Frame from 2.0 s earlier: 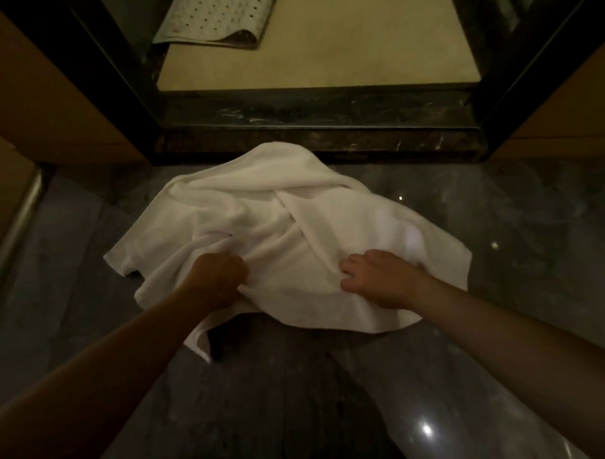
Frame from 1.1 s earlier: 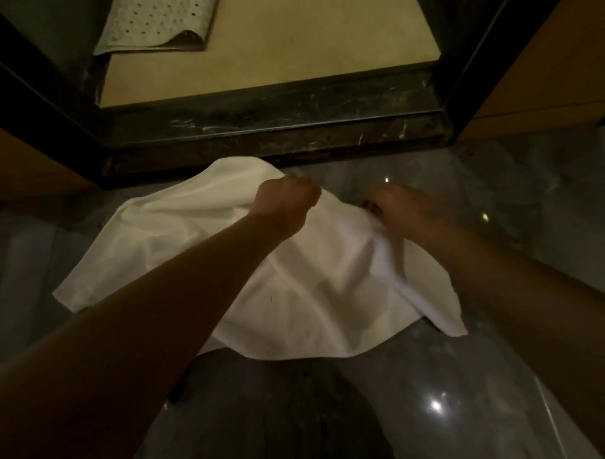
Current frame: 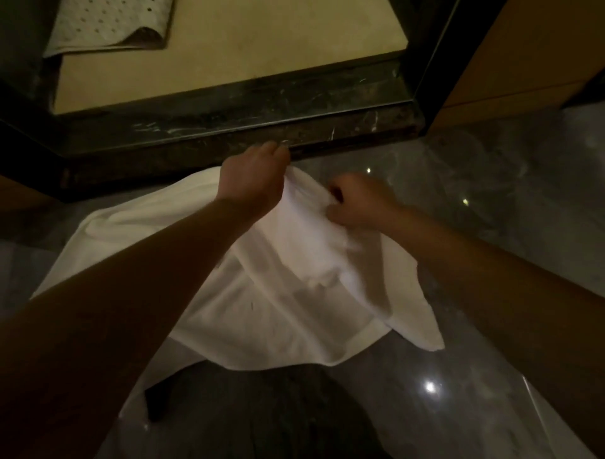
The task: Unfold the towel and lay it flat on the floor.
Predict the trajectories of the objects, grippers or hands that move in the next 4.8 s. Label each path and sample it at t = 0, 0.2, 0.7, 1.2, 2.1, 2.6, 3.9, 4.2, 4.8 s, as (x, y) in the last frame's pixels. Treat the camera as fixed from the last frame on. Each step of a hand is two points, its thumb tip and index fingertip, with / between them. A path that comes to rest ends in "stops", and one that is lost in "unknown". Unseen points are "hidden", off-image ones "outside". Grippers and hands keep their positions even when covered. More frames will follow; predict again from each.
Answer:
white towel: (241, 274) (250, 270) (244, 265) (242, 283) (261, 295) (263, 295) (247, 308) (248, 306) (259, 298)
left hand: (281, 165)/(285, 154) (293, 173)/(295, 165) (327, 235)/(318, 211) (335, 246)/(342, 238) (312, 216)/(319, 194) (312, 206)/(315, 193) (302, 235)/(306, 227) (296, 236)/(300, 232) (306, 188)/(308, 181)
right hand: (326, 211)/(332, 206) (358, 166)/(356, 155) (344, 203)/(340, 187) (370, 242)/(373, 236) (380, 228)/(376, 213) (369, 215)/(374, 206) (369, 244)/(368, 230) (362, 248)/(365, 243) (380, 181)/(387, 168)

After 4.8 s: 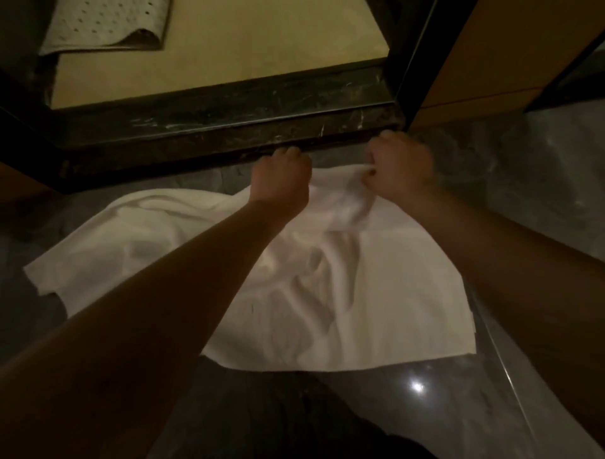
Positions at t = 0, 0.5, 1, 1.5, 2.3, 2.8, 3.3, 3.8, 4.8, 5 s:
white towel: (255, 279) (258, 284) (255, 282) (269, 271) (262, 273) (253, 269) (253, 269) (253, 269) (268, 266) (269, 264)
left hand: (299, 177)/(301, 171) (312, 226)/(306, 217) (314, 193)/(316, 182) (333, 177)/(337, 160) (343, 191)/(328, 164) (379, 213)/(358, 186) (396, 252)/(375, 218) (406, 294)/(381, 258) (403, 349)/(402, 333) (411, 346)/(412, 345)
right hand: (366, 172)/(372, 160) (366, 207)/(358, 194) (363, 194)/(368, 188) (398, 157)/(404, 149) (376, 167)/(383, 137) (386, 206)/(385, 174) (416, 236)/(408, 204) (414, 270)/(402, 235) (457, 363)/(448, 337) (451, 344)/(446, 329)

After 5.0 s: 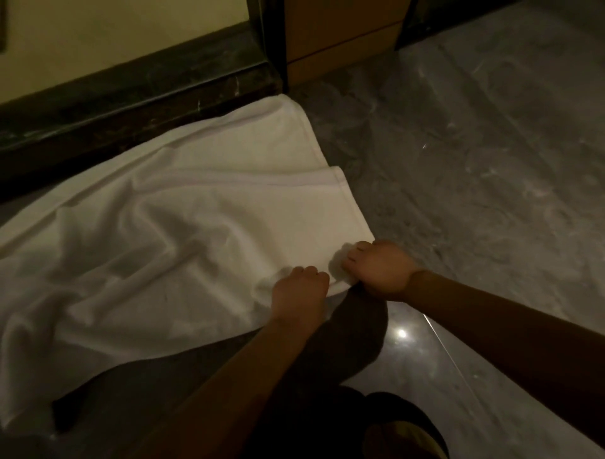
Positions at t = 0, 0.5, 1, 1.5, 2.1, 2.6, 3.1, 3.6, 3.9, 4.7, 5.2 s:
white towel: (170, 251) (184, 262) (187, 268) (187, 268) (215, 261) (214, 261) (212, 261) (212, 261) (212, 261) (212, 261) (206, 266)
left hand: (319, 290)/(321, 288) (371, 296)/(373, 293) (304, 220)/(293, 206) (246, 173)/(234, 159) (233, 154)/(220, 131) (241, 151)/(224, 123) (222, 146)/(201, 116) (114, 175)/(82, 151) (34, 223)/outside outside outside
right hand: (357, 278)/(352, 266) (406, 282)/(391, 271) (357, 211)/(351, 203) (291, 150)/(286, 140) (269, 125)/(264, 115) (278, 128)/(270, 113) (276, 131)/(275, 110) (167, 148)/(158, 121) (84, 187)/(70, 162) outside (1, 242)/outside

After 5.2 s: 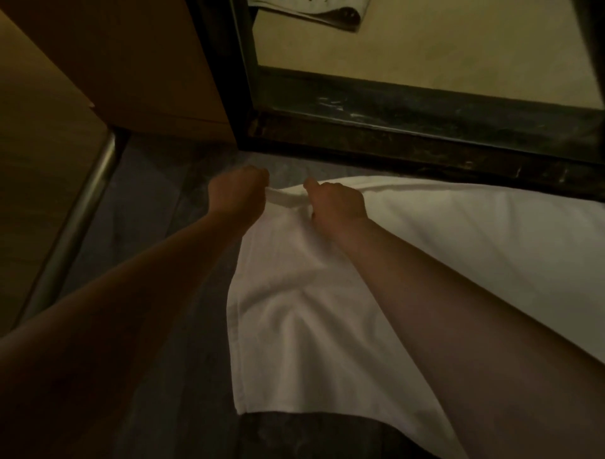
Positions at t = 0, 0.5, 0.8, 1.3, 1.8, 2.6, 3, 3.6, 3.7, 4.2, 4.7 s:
white towel: (411, 308) (407, 299) (430, 300) (430, 300) (430, 300) (430, 300) (441, 305) (418, 324) (417, 330) (408, 350) (450, 347)
left hand: (258, 183)/(262, 183) (274, 166)/(275, 147) (294, 189)/(281, 165) (319, 193)/(298, 163) (333, 206)/(299, 170) (295, 370)/(268, 332) (273, 401)/(265, 361) (196, 398)/(205, 384) (182, 403)/(191, 389) (153, 440)/(166, 412) (276, 325)/(268, 295)
right hand: (314, 201)/(306, 176) (317, 208)/(308, 165) (315, 197)/(314, 168) (335, 204)/(338, 169) (322, 210)/(322, 164) (298, 356)/(296, 321) (288, 417)/(284, 371) (240, 418)/(241, 405) (225, 422)/(228, 407) (195, 453)/(197, 430) (314, 319)/(317, 291)

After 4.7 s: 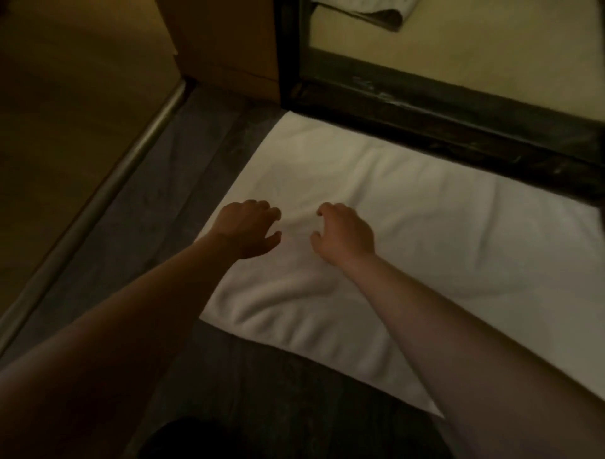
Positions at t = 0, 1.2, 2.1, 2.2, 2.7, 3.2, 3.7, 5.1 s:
white towel: (421, 265) (411, 256) (404, 247) (403, 246) (405, 249) (404, 245) (400, 243) (379, 252)
left hand: (283, 230)/(280, 211) (457, 210)/(454, 187) (455, 206)/(457, 176) (444, 193)/(441, 168) (343, 162)/(339, 143) (318, 162)/(311, 133) (316, 168)/(300, 121) (430, 188)/(408, 172)
right hand: (314, 228)/(320, 212) (539, 216)/(556, 200) (551, 208)/(575, 198) (547, 203)/(572, 195) (368, 173)/(373, 152) (337, 173)/(344, 144) (331, 173)/(340, 138) (424, 203)/(439, 185)

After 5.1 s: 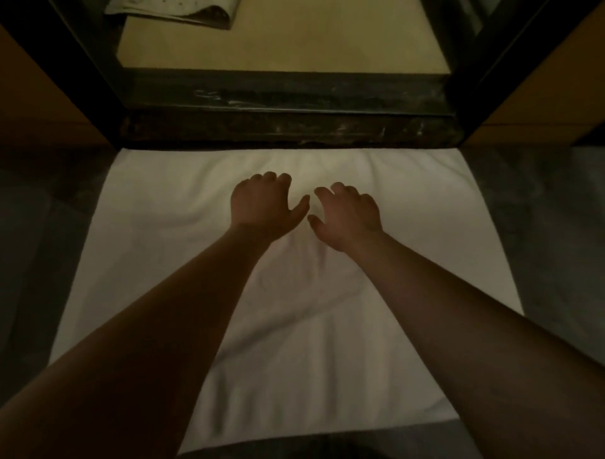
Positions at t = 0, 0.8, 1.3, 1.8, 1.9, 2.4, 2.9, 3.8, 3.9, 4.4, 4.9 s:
white towel: (288, 270) (288, 270) (288, 270) (310, 268) (313, 267) (324, 278) (303, 276) (328, 271) (327, 269) (324, 269) (316, 266)
left hand: (307, 194)/(282, 182) (436, 270)/(404, 247) (495, 395)/(472, 350) (488, 399)/(490, 378) (494, 398)/(492, 372) (538, 421)/(522, 421) (491, 393)/(480, 337) (267, 398)/(238, 350) (265, 401)/(235, 353) (153, 384)/(124, 354) (74, 420)/(44, 394)
right hand: (308, 212)/(317, 185) (432, 279)/(441, 246) (497, 372)/(491, 334) (505, 405)/(497, 356) (507, 420)/(497, 365) (542, 437)/(536, 410) (499, 386)/(518, 345) (294, 402)/(282, 349) (294, 417)/(276, 363) (237, 359)/(232, 311) (126, 446)/(113, 393)

